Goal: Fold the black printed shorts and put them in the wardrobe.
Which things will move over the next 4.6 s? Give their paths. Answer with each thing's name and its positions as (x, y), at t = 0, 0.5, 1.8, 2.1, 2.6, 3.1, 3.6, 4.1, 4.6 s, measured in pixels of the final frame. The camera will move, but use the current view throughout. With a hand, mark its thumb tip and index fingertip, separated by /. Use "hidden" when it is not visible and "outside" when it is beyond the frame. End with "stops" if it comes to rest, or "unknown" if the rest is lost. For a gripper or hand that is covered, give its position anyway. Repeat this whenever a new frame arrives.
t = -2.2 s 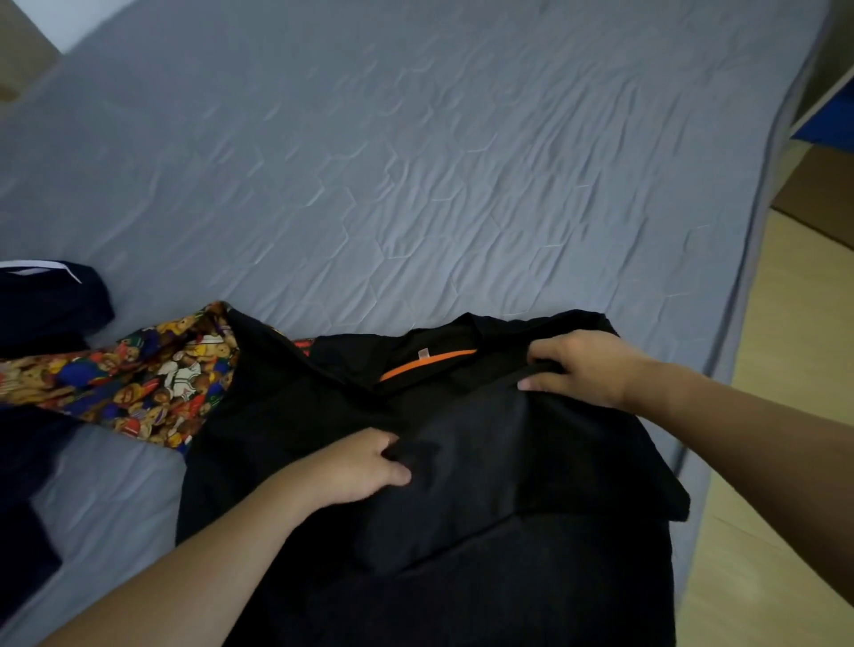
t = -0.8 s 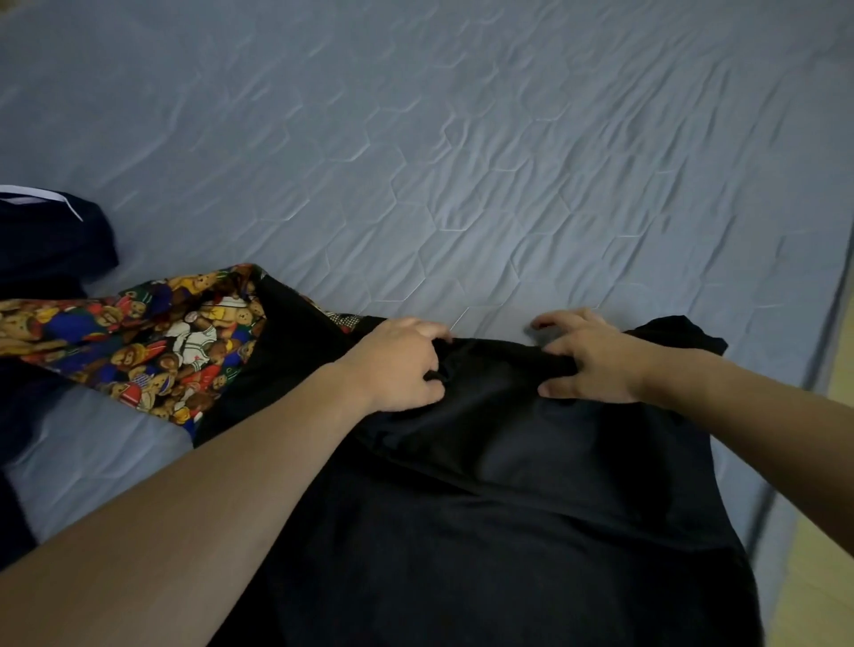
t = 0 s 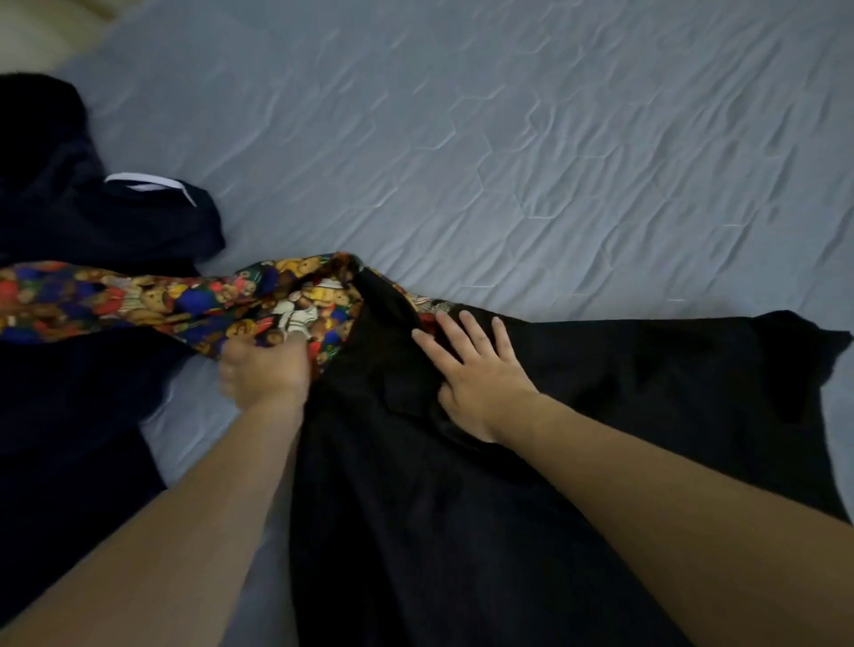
black garment with teddy bear print: (520, 494) (501, 502) (601, 536) (617, 511) (583, 513) (604, 512) (570, 543) (558, 573) (613, 552)
left hand: (296, 331)/(254, 342) (200, 256)/(220, 258) (521, 331)/(519, 333) (465, 291)/(466, 276) (533, 342)/(482, 311) (579, 377)/(568, 315) (456, 479)/(432, 405) outside (254, 563)/(284, 556)
right hand: (435, 380)/(421, 322) (470, 337)/(463, 313) (722, 510)/(727, 508) (807, 382)/(810, 360) (760, 388)/(782, 394) (761, 399)/(824, 355) (738, 618)/outside outside outside

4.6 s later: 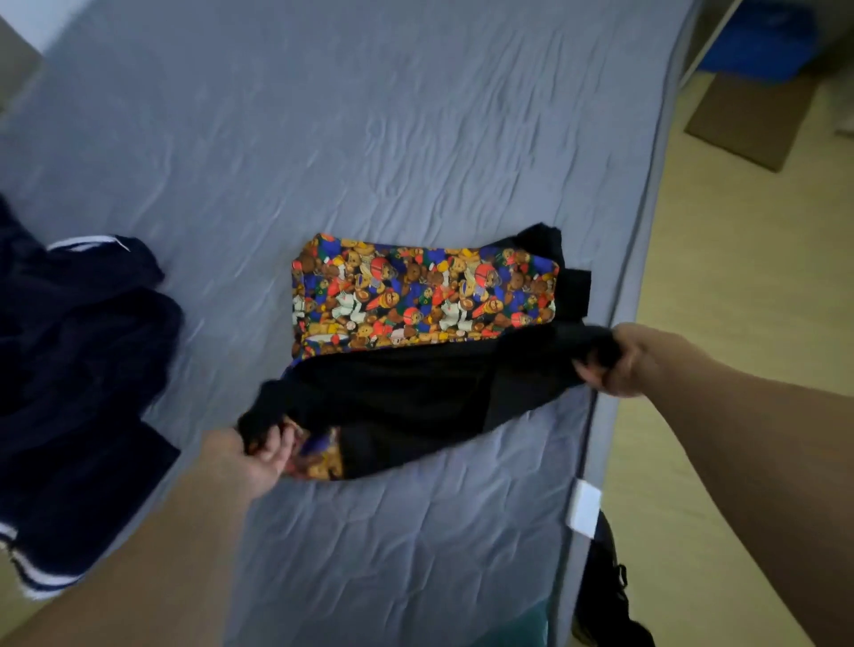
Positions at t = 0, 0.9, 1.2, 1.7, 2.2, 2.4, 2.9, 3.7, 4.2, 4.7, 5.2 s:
black garment with teddy bear print: (427, 350) (440, 309) (441, 315) (397, 349) (343, 404) (329, 402) (270, 433) outside (396, 405) (370, 373) (391, 381)
left hand: (251, 423)/(266, 409) (285, 264)/(282, 277) (284, 289)/(267, 316) (214, 347)/(226, 362) (242, 462)/(246, 481) (257, 469)/(260, 471) (156, 464)/(195, 453) outside (432, 489)/(419, 473) (331, 306)/(315, 313) (352, 294)/(354, 315)
right hand: (599, 343)/(585, 342) (586, 284)/(601, 290) (531, 278)/(560, 255) (358, 385)/(366, 346) (285, 372)/(282, 332) (238, 412)/(234, 344) (194, 395)/(223, 393) outside (507, 411)/(502, 396) (356, 280)/(383, 284) (424, 308)/(441, 329)

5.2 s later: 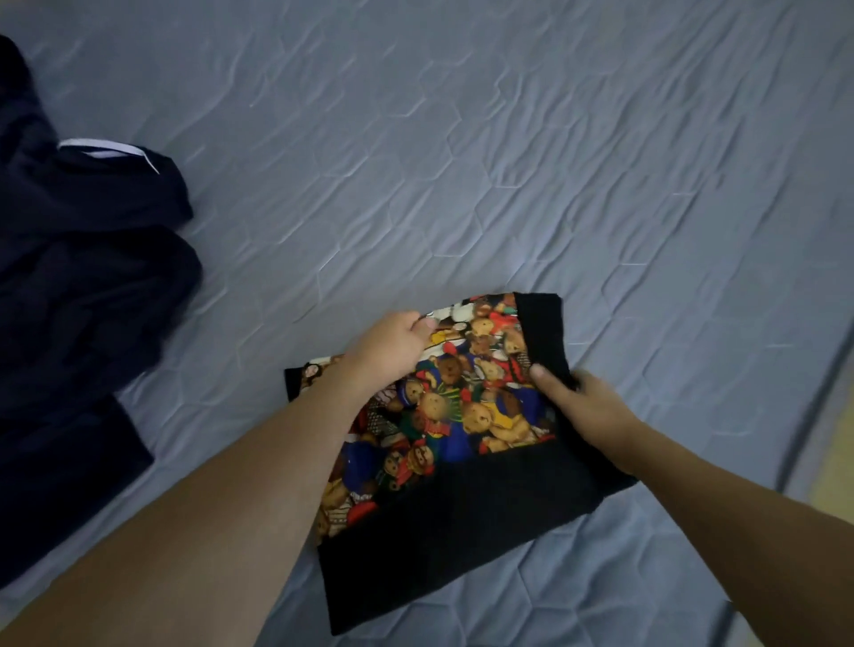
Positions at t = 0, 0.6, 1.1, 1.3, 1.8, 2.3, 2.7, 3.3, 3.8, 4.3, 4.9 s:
black garment with teddy bear print: (454, 454) (438, 443) (437, 448) (432, 456) hidden hidden hidden hidden hidden hidden hidden
left hand: (428, 312)/(423, 340) (337, 395)/(304, 369) (321, 389)/(324, 406) (335, 435)/(343, 446) unknown
right hand: (531, 365)/(540, 394) (456, 399)/(459, 346) (454, 372)/(480, 378) (444, 390)/(460, 393) unknown

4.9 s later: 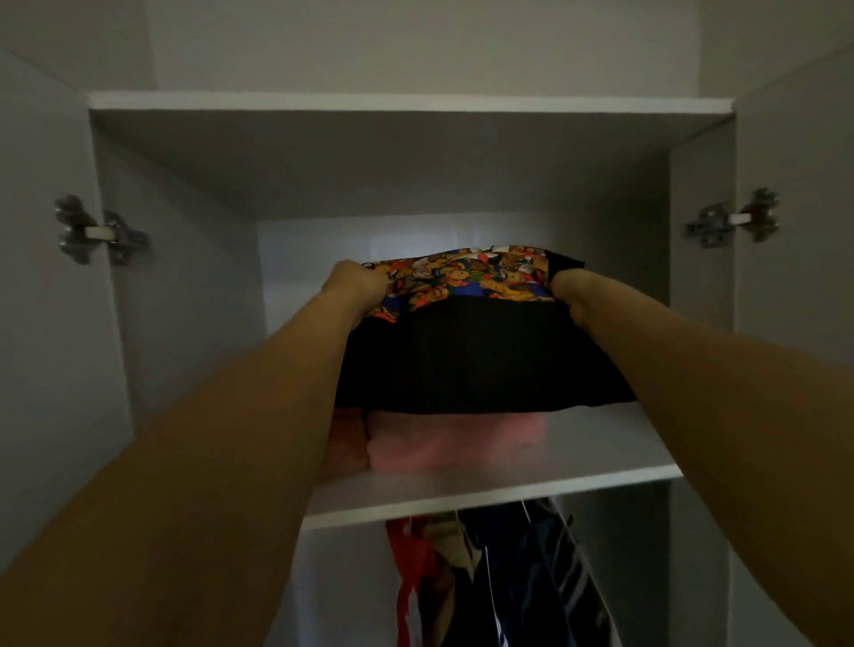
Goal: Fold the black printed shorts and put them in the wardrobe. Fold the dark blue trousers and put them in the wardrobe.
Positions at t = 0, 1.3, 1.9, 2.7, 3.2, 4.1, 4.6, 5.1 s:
black garment with teddy bear print: (470, 334) (337, 363) (346, 367) (361, 364) stops
left hand: (382, 291)/(380, 289) (317, 337)/(303, 340) (322, 345)/(310, 343) (552, 337)/(542, 309) outside unknown
right hand: (545, 288)/(536, 295) (368, 339)/(390, 330) (358, 345)/(366, 348) (613, 350)/(633, 327) outside unknown

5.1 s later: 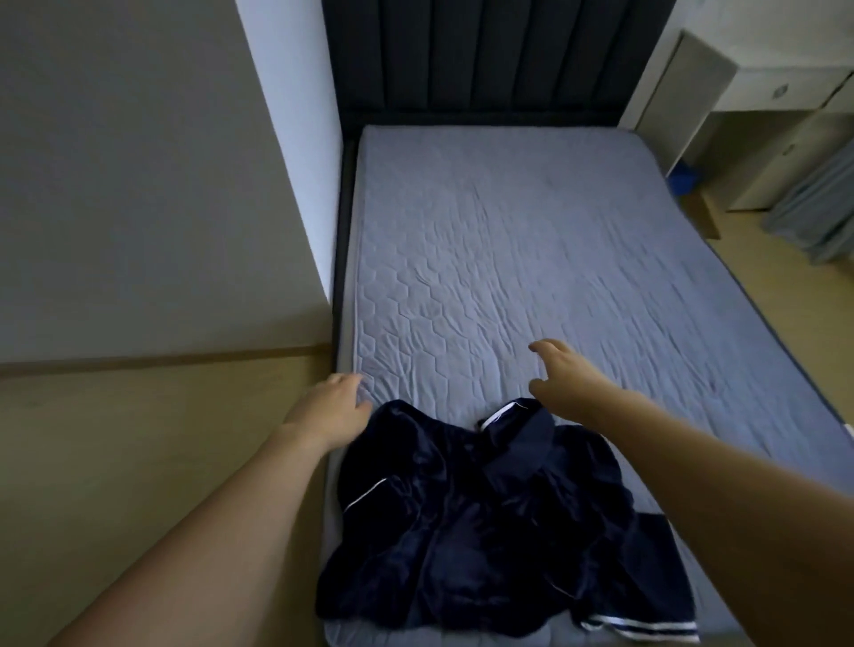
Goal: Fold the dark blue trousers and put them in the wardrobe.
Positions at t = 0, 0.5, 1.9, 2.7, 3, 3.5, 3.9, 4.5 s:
dark blue trousers with white stripes: (594, 520) (603, 490) (605, 492) (626, 492) (649, 486) outside outside hidden
navy velvet top with white piping: (427, 527) (437, 512) (471, 528) stops
left hand: (367, 398)/(358, 374) (499, 473)/(498, 481) (629, 516)/(622, 526) (658, 570)/(625, 551) (694, 515)/(655, 503) (815, 432)/(777, 419) outside unknown
right hand: (531, 378)/(531, 342) (561, 424)/(544, 402) (676, 457)/(667, 456) (657, 489)/(659, 489) (665, 462)/(660, 466) (843, 373)/(827, 377) outside outside

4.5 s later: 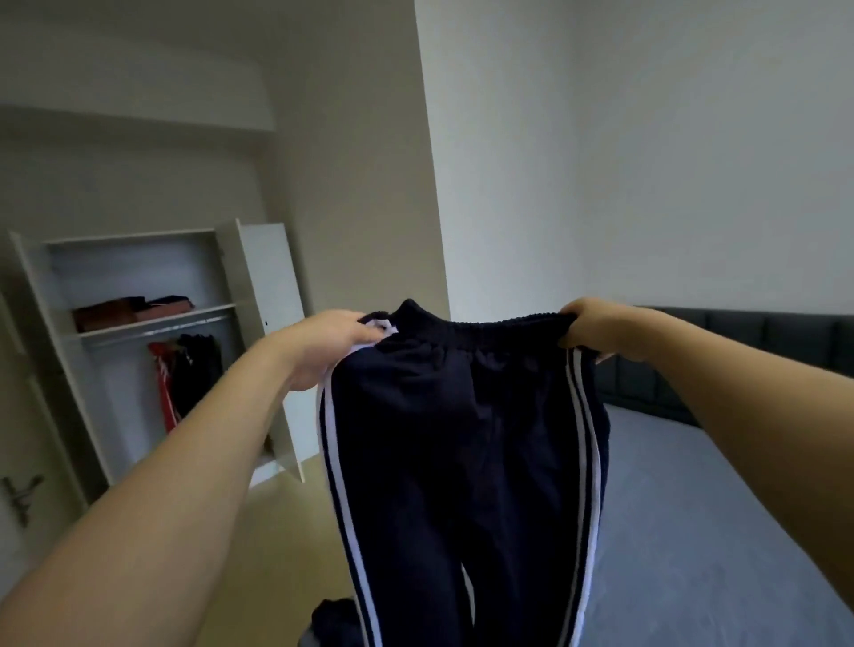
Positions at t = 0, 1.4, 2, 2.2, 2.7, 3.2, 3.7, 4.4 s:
dark blue trousers with white stripes: (464, 474) (521, 395) (506, 395) (530, 406) (529, 452) (583, 569) (646, 617) outside
left hand: (393, 337)/(396, 343) (462, 263)/(458, 229) (480, 223)/(458, 201) (451, 277)/(453, 273) (487, 273)/(470, 262) (492, 311)/(476, 315) (578, 314)/(565, 348) outside/(848, 614)
right hand: (564, 344)/(556, 340) (557, 244)/(535, 255) (518, 238)/(516, 259) (531, 246)/(530, 269) (538, 272)/(522, 271) (566, 346)/(563, 318) (671, 377)/(645, 349) outside

